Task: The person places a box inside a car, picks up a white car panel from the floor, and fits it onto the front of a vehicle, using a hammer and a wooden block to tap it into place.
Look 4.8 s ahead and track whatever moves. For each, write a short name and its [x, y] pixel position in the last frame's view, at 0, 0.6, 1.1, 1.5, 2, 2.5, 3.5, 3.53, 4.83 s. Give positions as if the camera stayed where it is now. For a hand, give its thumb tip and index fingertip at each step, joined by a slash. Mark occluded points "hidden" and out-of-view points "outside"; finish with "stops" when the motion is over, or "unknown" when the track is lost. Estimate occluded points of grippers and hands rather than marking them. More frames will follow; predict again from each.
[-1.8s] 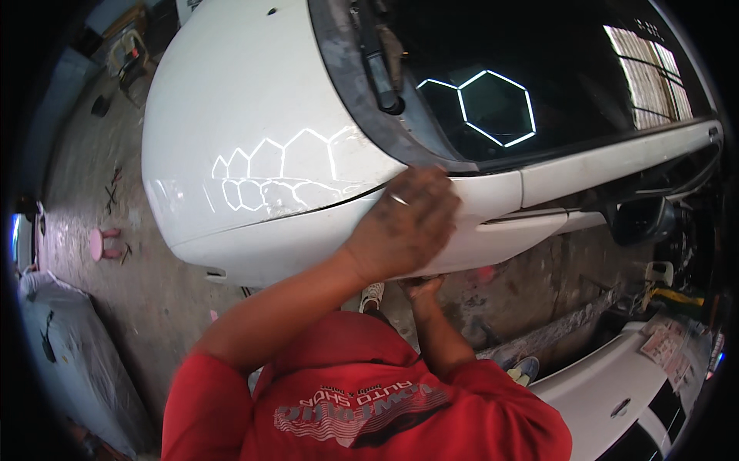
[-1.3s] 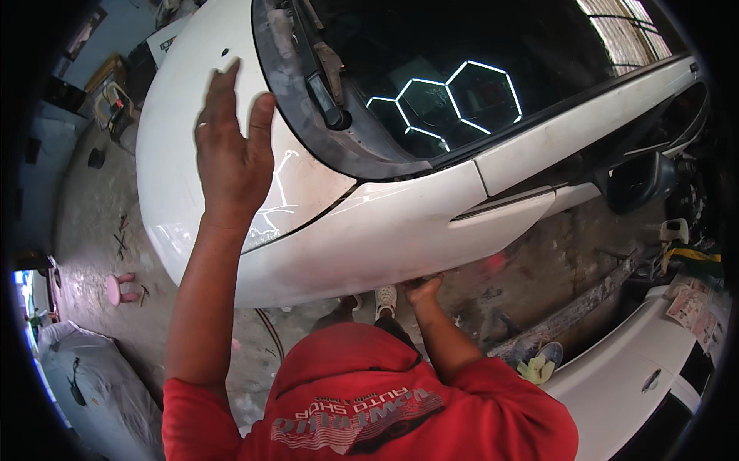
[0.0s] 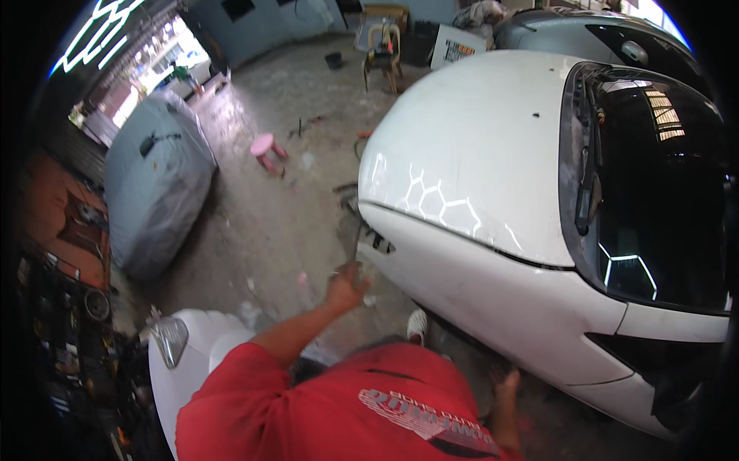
sledgehammer with orange and black handle: hidden [377, 135] [377, 135] [377, 135] [377, 135] [377, 135] [377, 135] [380, 135] [331, 101]
long tapered wooden block: hidden hidden [404, 120] [404, 120] [404, 120] [404, 120] [404, 120] [402, 121] [308, 92]
left hand: [371, 283]/[361, 267] [322, 343]/[317, 339] [264, 293]/[262, 291] [258, 246]/[259, 244] [244, 208]/[244, 209] [283, 105]/[286, 103] [393, 133]/[398, 135] [394, 134]/[399, 136] [299, 104]/[301, 106]
right hand: [516, 365]/[508, 362] [483, 372]/[487, 369] [378, 302]/[391, 299] [340, 249]/[352, 250] [321, 155]/[332, 155] [326, 151]/[334, 158] [355, 133]/[362, 140] [356, 133]/[364, 141] [323, 107]/[325, 113]

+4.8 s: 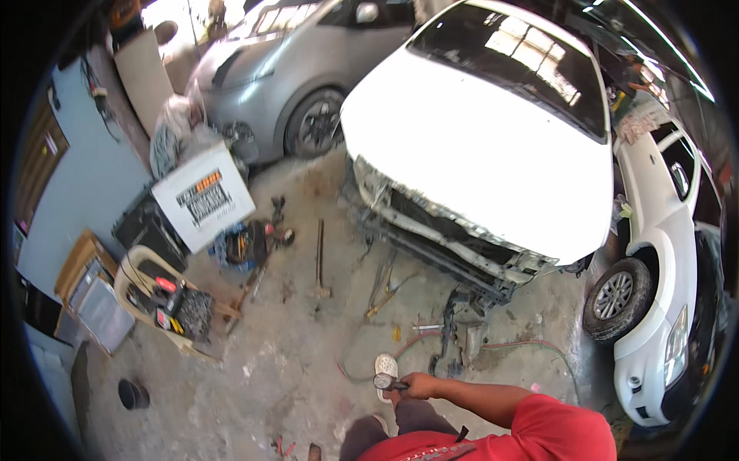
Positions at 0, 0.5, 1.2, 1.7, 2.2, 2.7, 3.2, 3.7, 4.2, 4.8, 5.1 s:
sledgehammer with orange and black handle: [390, 383] [516, 429] [592, 408] [616, 322] [619, 254] [616, 202] [614, 192] [610, 189] [610, 188] [611, 194] [611, 194]
long tapered wooden block: [314, 453] [341, 451] [577, 332] [610, 224] [598, 184] [596, 178] [607, 173] [617, 155] [603, 140] [598, 152] [604, 152]
left hand: outside outside [559, 348]/[552, 333] [599, 241]/[596, 226] [591, 198]/[590, 185] [592, 188]/[584, 180] [603, 175]/[592, 176] [619, 157]/[603, 147] [604, 157]/[601, 155] [594, 165]/[590, 159] [601, 145]/[601, 137]
right hand: [398, 399]/[402, 396] [509, 438]/[514, 440] [583, 416]/[582, 421] [613, 329]/[611, 334] [620, 260]/[620, 264] [621, 204]/[618, 207] [619, 194]/[617, 197] [615, 191]/[614, 193] [615, 191]/[614, 194] [616, 197]/[615, 201] [616, 197]/[615, 201]

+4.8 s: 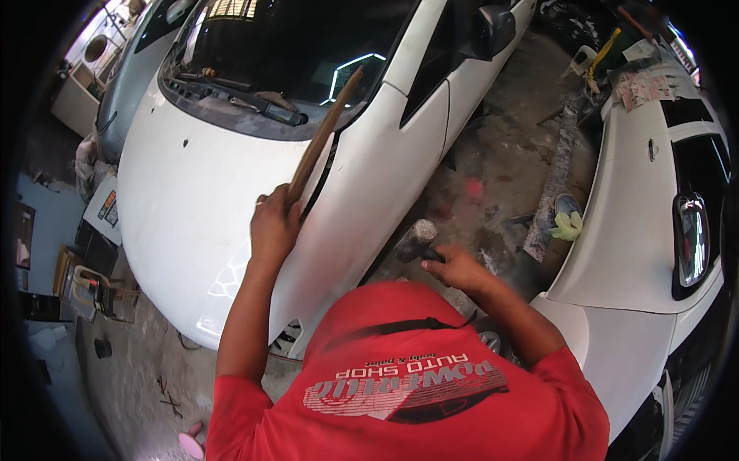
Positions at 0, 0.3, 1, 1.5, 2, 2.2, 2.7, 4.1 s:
sledgehammer with orange and black handle: [425, 249] [427, 250] [426, 253] [425, 242] [380, 157] [337, 136] [320, 184] [388, 137]
long tapered wooden block: [306, 167] [243, 201] [236, 212] [286, 222] [297, 216] [300, 209] [301, 213] [311, 197]
left hand: [295, 205]/[287, 189] [203, 197]/[209, 168] [246, 220]/[240, 194] [269, 256]/[264, 221] [291, 234]/[286, 212] [297, 225]/[290, 208] [305, 220]/[297, 205] [308, 210]/[300, 197]
right hand: [423, 265]/[427, 269] [426, 265]/[431, 269] [425, 270]/[427, 271] [424, 258]/[430, 260] [376, 176]/[385, 171] [326, 163]/[328, 129] [324, 198]/[329, 175] [378, 154]/[386, 136]

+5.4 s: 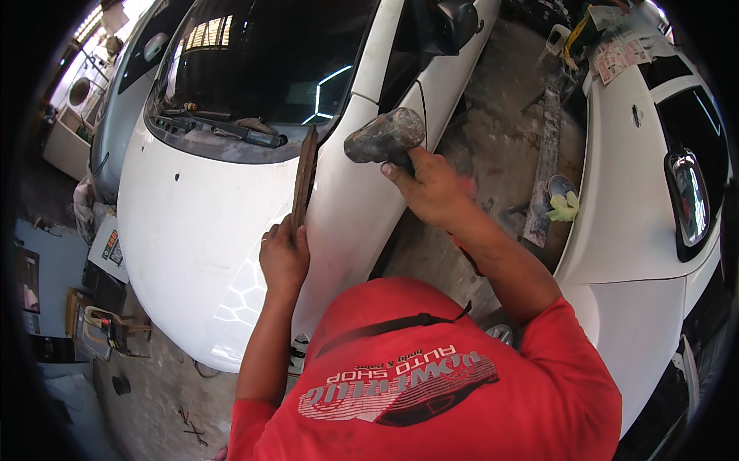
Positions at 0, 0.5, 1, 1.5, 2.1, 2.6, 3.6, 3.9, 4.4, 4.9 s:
sledgehammer with orange and black handle: [396, 152] [345, 124] [323, 101] [394, 119] [296, 117] [319, 69] [341, 92] [326, 83] [319, 117] [390, 129]
long tapered wooden block: [298, 213] [302, 203] [287, 212] [281, 220] [284, 212] [271, 217] [271, 217] [282, 219] [291, 218] [285, 219]
left hand: [300, 229]/[292, 219] [302, 223]/[296, 218] [290, 219]/[283, 215] [281, 239]/[273, 227] [284, 225]/[277, 214] [266, 239]/[260, 228] [271, 244]/[265, 208] [287, 246]/[278, 210] [296, 245]/[286, 210] [288, 249]/[276, 214]
right hand: [387, 167]/[396, 160] [343, 147]/[355, 127] [317, 125]/[335, 114] [379, 131]/[387, 123] [303, 140]/[316, 123] [302, 83]/[320, 78] [325, 105]/[340, 103] [314, 98]/[334, 94] [316, 131]/[331, 124] [322, 55]/[332, 54]

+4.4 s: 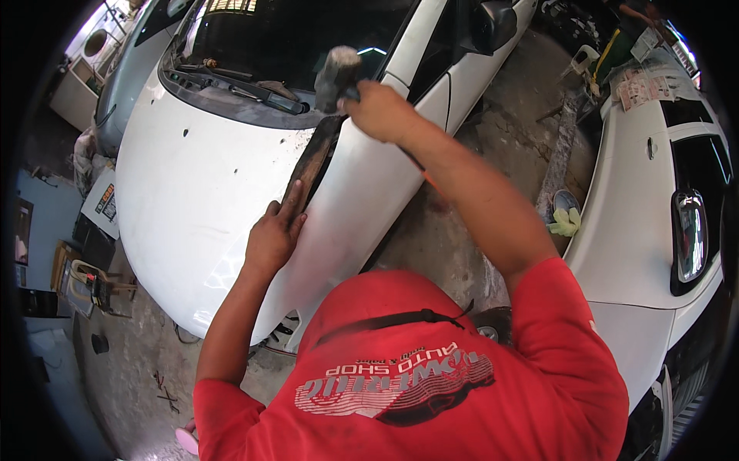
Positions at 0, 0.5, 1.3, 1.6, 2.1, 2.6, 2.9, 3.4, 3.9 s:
sledgehammer with orange and black handle: [345, 90] [426, 111] [355, 128] [375, 132] [374, 133] [320, 200] [326, 252] [379, 252] [352, 195]
long tapered wooden block: [299, 190] [292, 189] [280, 200] [296, 210] [310, 207] [298, 204] [260, 231] [270, 244] [282, 230]
left hand: [300, 218]/[295, 180] [291, 221]/[284, 183] [271, 238]/[261, 200] [283, 240]/[275, 206] [290, 238]/[282, 204] [279, 231]/[263, 201] [248, 257]/[234, 236] [268, 261]/[256, 237] [273, 253]/[261, 230]
right hand: [340, 104]/[356, 100] [373, 24]/[379, 27] [356, 139]/[370, 136] [370, 137]/[378, 136] [331, 176]/[327, 144] [358, 201]/[361, 190] [414, 230]/[410, 223] [406, 249]/[403, 236] [345, 237]/[332, 221]

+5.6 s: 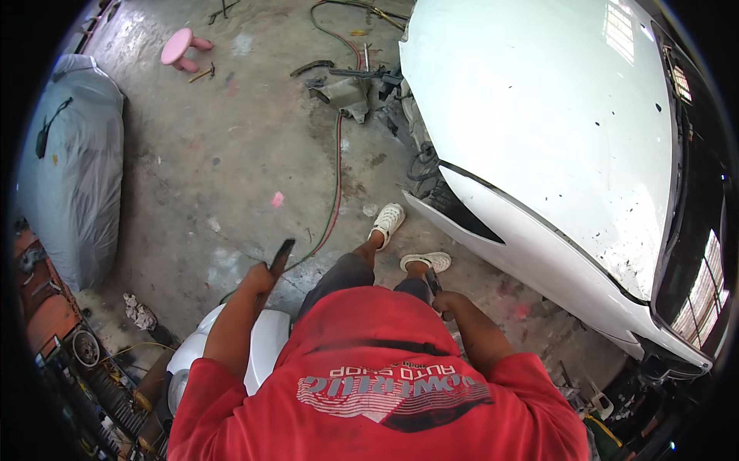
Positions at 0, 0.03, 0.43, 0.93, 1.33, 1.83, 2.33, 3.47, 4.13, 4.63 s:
sledgehammer with orange and black handle: [435, 287] [433, 283] [397, 206] [409, 144] [409, 144] hidden hidden hidden hidden hidden
long tapered wooden block: [277, 263] [274, 257] [344, 153] stops
left hand: [271, 276]/[261, 264] [268, 270]/[259, 259] [258, 222]/[253, 202] [281, 255]/[285, 240] [408, 224]/[401, 198] [461, 184]/[449, 175] [452, 193]/[439, 181] [446, 231]/[466, 166] [445, 236]/[463, 177] [444, 241]/[460, 189]
right hand: [430, 310]/[435, 302] [427, 306]/[432, 296] [394, 245]/[397, 217] [443, 293]/[452, 279] [514, 326]/[527, 323] [600, 346]/[619, 348] [588, 305]/[615, 280] [577, 303]/[599, 284] [506, 270]/[530, 225] [508, 276]/[520, 227]

